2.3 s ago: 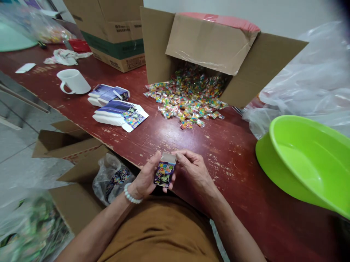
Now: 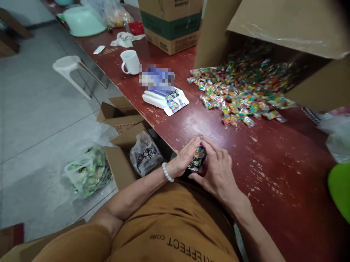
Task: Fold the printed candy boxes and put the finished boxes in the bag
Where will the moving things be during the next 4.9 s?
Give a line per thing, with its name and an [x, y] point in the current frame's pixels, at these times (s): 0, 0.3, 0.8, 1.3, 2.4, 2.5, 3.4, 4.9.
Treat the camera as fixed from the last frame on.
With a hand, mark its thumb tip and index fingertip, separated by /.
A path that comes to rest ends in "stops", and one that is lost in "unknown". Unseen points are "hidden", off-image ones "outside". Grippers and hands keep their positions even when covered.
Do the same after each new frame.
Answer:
printed purple candy box: [197, 158] [176, 149] hidden hidden hidden hidden hidden hidden
printed purple candy box: [176, 101] [176, 101] [176, 101] [176, 101] [187, 116] [196, 129] [210, 147] [203, 152]
right hand: [193, 171]/[201, 143] [173, 159]/[177, 129] [191, 151]/[192, 139] [191, 150]/[188, 142] [200, 140]/[202, 132] [207, 134]/[209, 128] [210, 148]/[223, 131] [215, 145]/[212, 149]

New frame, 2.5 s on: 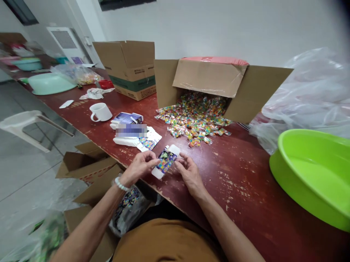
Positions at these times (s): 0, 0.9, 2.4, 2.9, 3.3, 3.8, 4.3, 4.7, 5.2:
printed purple candy box: [166, 161] [177, 175] [175, 181] [179, 179] [178, 185] [176, 186] [178, 183] [175, 176] [165, 170]
left hand: [162, 159]/[155, 162] [184, 188]/[184, 190] [188, 181]/[183, 182] [181, 176]/[176, 166] [181, 175]/[179, 174] [178, 165]/[188, 172] [179, 166]/[188, 170] [180, 170]/[178, 166] [164, 166]/[158, 162]
right hand: [175, 163]/[177, 156] [178, 176]/[184, 158] [183, 171]/[183, 175] [185, 170]/[185, 167] [183, 173]/[184, 167] [183, 173]/[180, 174] [182, 171]/[181, 174] [190, 149]/[189, 144] [192, 145]/[191, 147]

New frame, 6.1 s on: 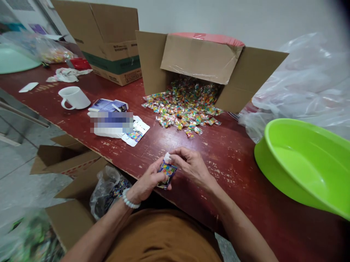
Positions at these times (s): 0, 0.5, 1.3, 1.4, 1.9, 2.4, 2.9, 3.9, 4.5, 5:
printed purple candy box: [166, 173] [165, 175] [161, 175] [161, 176] [150, 171] [116, 175] hidden hidden hidden hidden
printed purple candy box: [135, 132] [135, 132] [135, 132] [135, 132] [135, 132] [135, 132] [135, 134] [149, 176] [153, 174] [163, 162]
left hand: [170, 176]/[175, 161] [168, 160]/[175, 162] [159, 153]/[176, 159] [160, 153]/[176, 160] [149, 151]/[160, 151] [112, 157]/[121, 155] [128, 144]/[125, 136] [149, 182]/[163, 179] [155, 188]/[165, 185] [167, 168]/[164, 160]
right hand: [173, 156]/[170, 155] [168, 161]/[168, 158] [165, 159]/[165, 162] [164, 159]/[166, 162] [147, 188]/[150, 157] [122, 185]/[123, 153] [148, 178]/[144, 167] [157, 160]/[155, 151] [154, 173]/[160, 145] [165, 159]/[170, 149]

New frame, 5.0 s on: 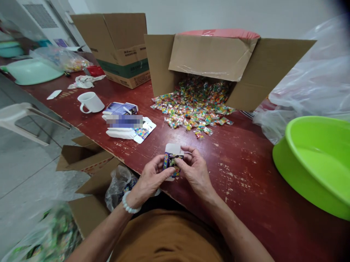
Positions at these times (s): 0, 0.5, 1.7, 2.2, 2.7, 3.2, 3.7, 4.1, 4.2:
printed purple candy box: [173, 164] [173, 177] [174, 176] [171, 174] [162, 168] [172, 170] [177, 177] [174, 177] [177, 179]
small clear candy packet: [199, 134] [199, 134] [199, 134] [199, 134] [199, 135] [183, 160] hidden hidden hidden
left hand: [177, 170]/[173, 161] [175, 168]/[172, 161] [172, 158]/[180, 179] [173, 155]/[178, 155] [168, 164]/[163, 154] [171, 173]/[167, 163] [182, 184]/[184, 169] [173, 157]/[182, 167] [179, 161]/[185, 167]
right hand: [174, 160]/[179, 150] [179, 160]/[179, 163] [176, 160]/[178, 162] [177, 161]/[172, 160] [200, 137]/[195, 136] [184, 156]/[184, 153] [184, 162]/[182, 157] [184, 162]/[184, 153] [180, 165]/[180, 160]

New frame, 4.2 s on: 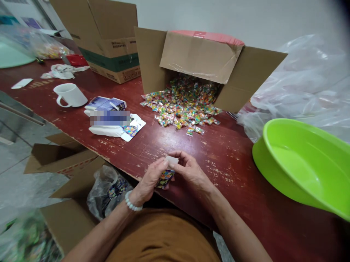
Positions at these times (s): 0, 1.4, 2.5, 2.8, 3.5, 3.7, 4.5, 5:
printed purple candy box: hidden [132, 131] [144, 134] [147, 139] [160, 161] [163, 166] [169, 171] [162, 179]
printed purple candy box: hidden hidden hidden hidden [158, 164] [159, 170] [148, 156] [147, 153]
left hand: [168, 159]/[174, 165] [84, 168]/[89, 165] [147, 138]/[141, 126] [149, 144]/[146, 130] [160, 160]/[153, 158] [166, 163]/[157, 163] [152, 148]/[148, 139] [169, 186]/[169, 188]
right hand: [169, 163]/[169, 158] [174, 168]/[176, 159] [176, 166]/[174, 163] [176, 165]/[176, 161] [172, 160]/[172, 154] [169, 159]/[169, 157] [177, 161]/[179, 162] [167, 178]/[169, 170]

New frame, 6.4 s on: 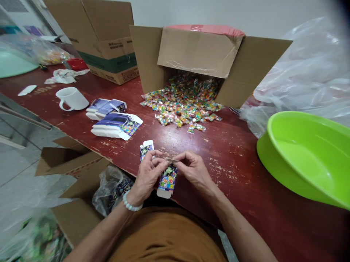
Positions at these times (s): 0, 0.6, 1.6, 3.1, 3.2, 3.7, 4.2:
printed purple candy box: [168, 178] [168, 173] [159, 176] [165, 177] [164, 178] stops
left hand: [170, 161]/[164, 157] [166, 152]/[179, 159] [166, 172]/[163, 161] [168, 158]/[173, 163] [163, 155]/[175, 160] [165, 157]/[173, 156] [163, 156]/[170, 167]
right hand: [173, 161]/[173, 161] [169, 159]/[168, 160] [199, 129]/[202, 129] [172, 163]/[169, 163] [171, 166]/[167, 167] [167, 169]/[167, 168] [169, 165]/[164, 164]

